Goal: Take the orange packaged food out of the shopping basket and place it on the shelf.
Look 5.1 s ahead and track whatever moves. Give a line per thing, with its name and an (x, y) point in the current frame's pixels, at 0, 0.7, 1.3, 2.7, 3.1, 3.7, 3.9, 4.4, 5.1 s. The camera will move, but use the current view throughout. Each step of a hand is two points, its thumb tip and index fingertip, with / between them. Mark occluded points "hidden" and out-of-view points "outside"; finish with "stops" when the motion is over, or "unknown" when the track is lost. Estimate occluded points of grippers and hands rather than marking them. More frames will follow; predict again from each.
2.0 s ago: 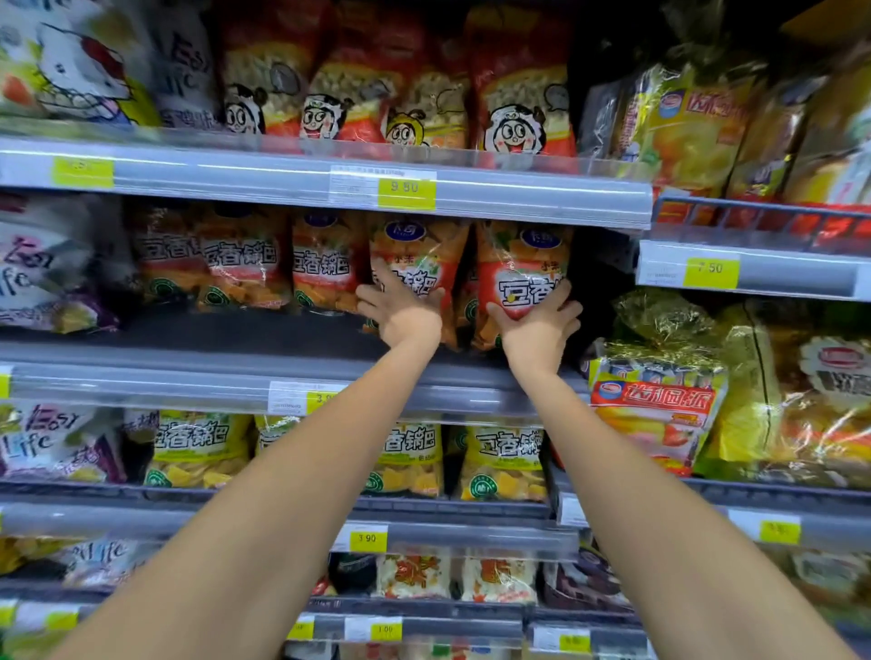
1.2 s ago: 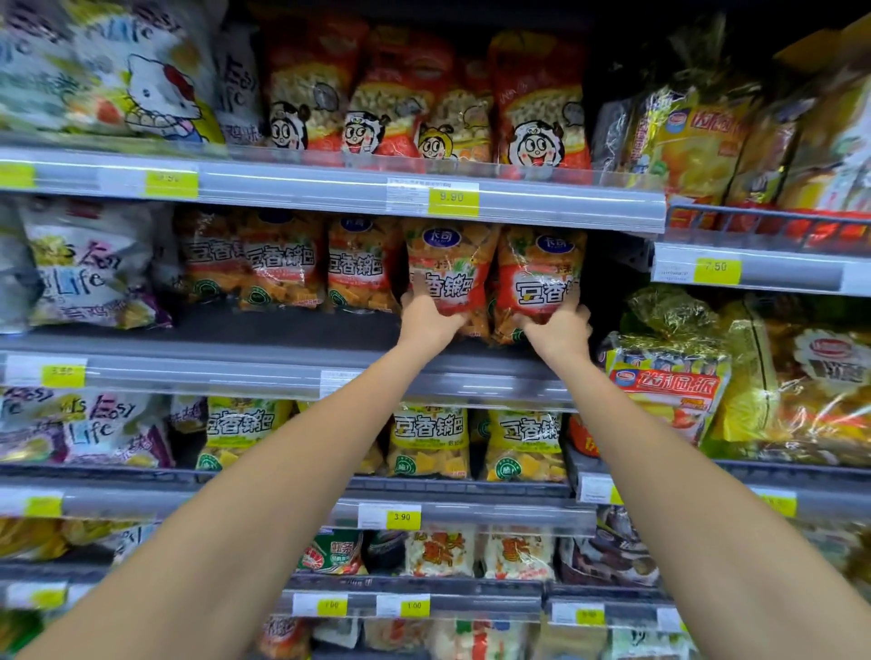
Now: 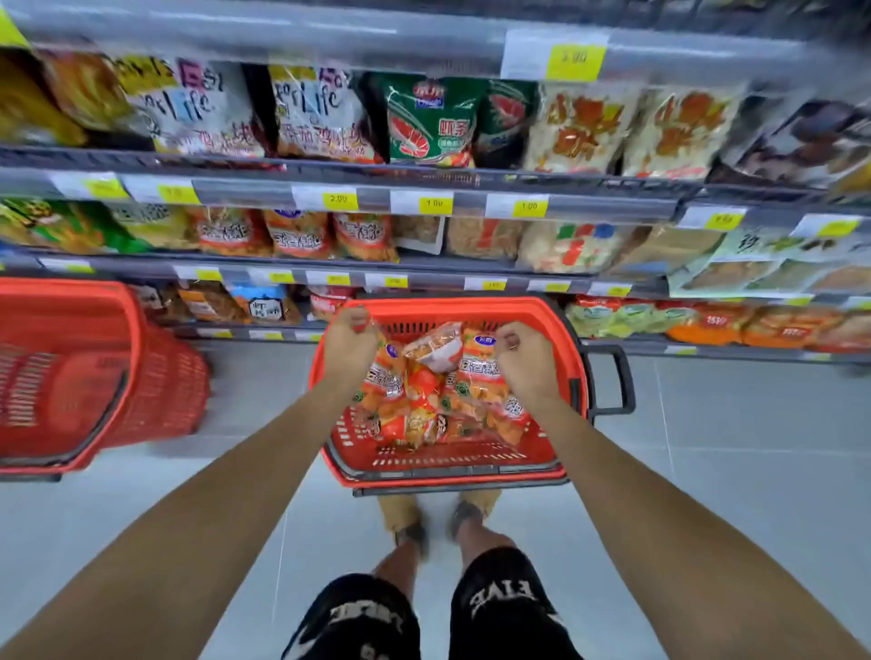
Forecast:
orange snack bag: (381, 373) (381, 373) (383, 362) (387, 379) (383, 388) (393, 392) (385, 388) (362, 316) outside
orange snack bag: (480, 365) (480, 365) (482, 368) (476, 366) (478, 367) (482, 369) (479, 384) (497, 308) outside
left hand: (372, 329)/(377, 313) (378, 397)/(361, 358) (385, 394)/(363, 351) (392, 399)/(359, 364) (386, 408)/(353, 374) (400, 410)/(362, 380) (394, 405)/(351, 374) (376, 340)/(312, 281) (351, 34)/outside
right hand: (503, 342)/(493, 342) (457, 397)/(463, 386) (453, 382)/(501, 366) (456, 375)/(503, 365) unknown

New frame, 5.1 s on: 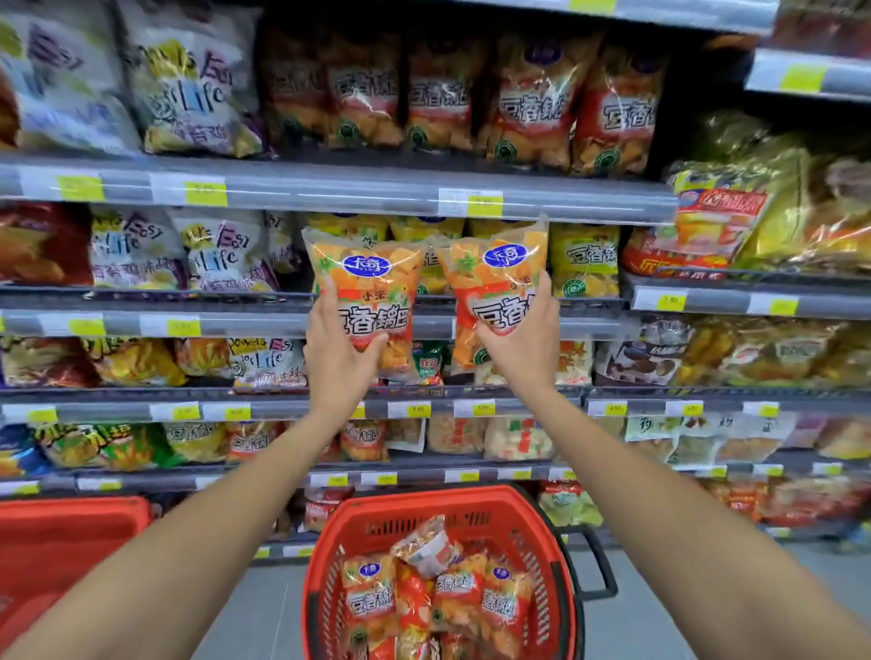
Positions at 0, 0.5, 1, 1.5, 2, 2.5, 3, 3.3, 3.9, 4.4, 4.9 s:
orange snack bag: (365, 305) (329, 130) (346, 88) (357, 93) (354, 82) stops
orange snack bag: (495, 299) (462, 133) (444, 90) stops
left hand: (388, 328)/(323, 273) (358, 142)/(269, 84) (374, 72)/(303, 82) (377, 108)/(321, 69) (392, 122)/(321, 78) (411, 180)/(389, 160) (402, 419)/(398, 411) (380, 526)/(380, 519) (394, 609)/(358, 582) (394, 600)/(353, 570) (388, 600)/(355, 566)
right hand: (474, 319)/(542, 270) (441, 145)/(518, 106) (422, 95)/(489, 66) (423, 102)/(487, 80) (429, 103)/(485, 89) (473, 172)/(473, 170) (477, 416)/(472, 422) (493, 522)/(488, 524) (451, 598)/(469, 574) (431, 588)/(470, 562) (447, 592)/(473, 558)

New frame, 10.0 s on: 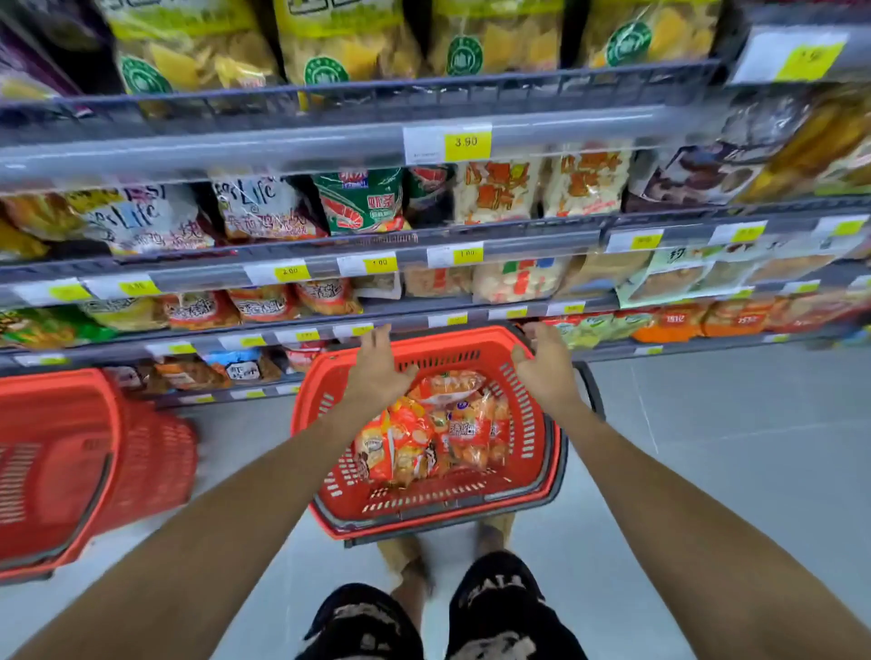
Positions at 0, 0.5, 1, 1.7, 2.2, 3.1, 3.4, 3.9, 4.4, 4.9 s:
orange snack bag: (448, 388) (448, 388) (448, 388) (430, 410) (410, 424) (344, 239) (271, 70) outside outside outside
orange snack bag: (475, 426) (475, 426) (475, 426) (474, 432) (474, 428) (493, 238) (510, 54) outside outside outside
left hand: (416, 365)/(386, 323) (451, 409)/(425, 394) (441, 373)/(434, 393) (425, 435)/(411, 419) (399, 466)/(384, 434) (311, 326)/(293, 254) (237, 210)/(213, 110) outside outside outside
right hand: (518, 346)/(521, 331) (500, 417)/(500, 410) (468, 430)/(489, 421) (467, 439)/(484, 429) (475, 431)/(489, 418) (498, 232)/(520, 207) (542, 33)/(563, 17) outside unknown

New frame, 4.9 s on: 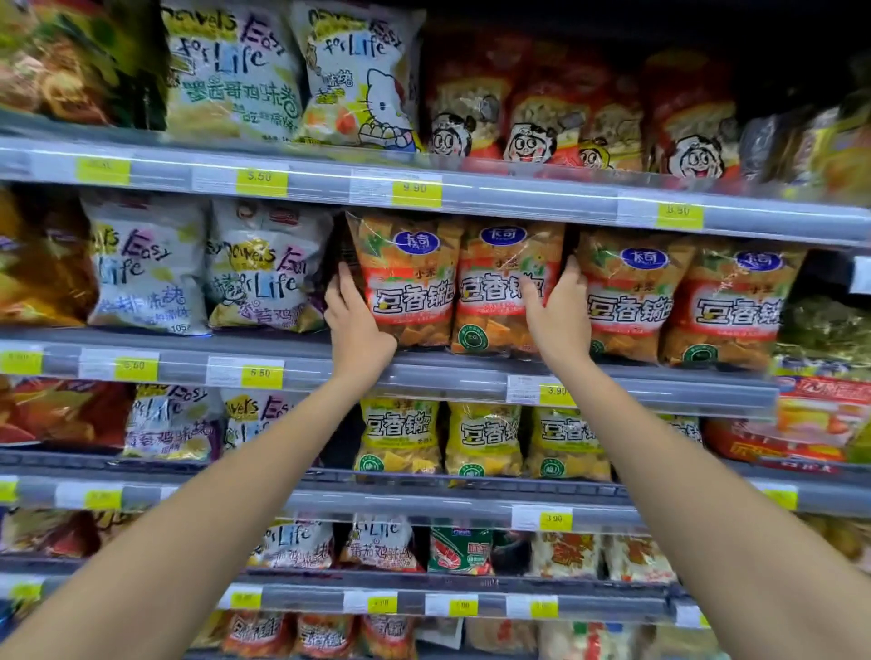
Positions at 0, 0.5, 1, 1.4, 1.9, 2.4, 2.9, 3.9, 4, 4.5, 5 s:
left hand: (378, 338)/(341, 267) (439, 317)/(387, 249) (423, 325)/(394, 247) (437, 344)/(423, 286) (438, 354)/(424, 288) (496, 463)/(481, 403) (527, 653)/(510, 605) outside outside outside outside
right hand: (523, 273)/(572, 255) (486, 315)/(537, 259) (499, 316)/(550, 268) (514, 346)/(524, 295) (503, 366)/(519, 299) (526, 450)/(541, 404) (598, 650)/(596, 611) outside outside outside outside

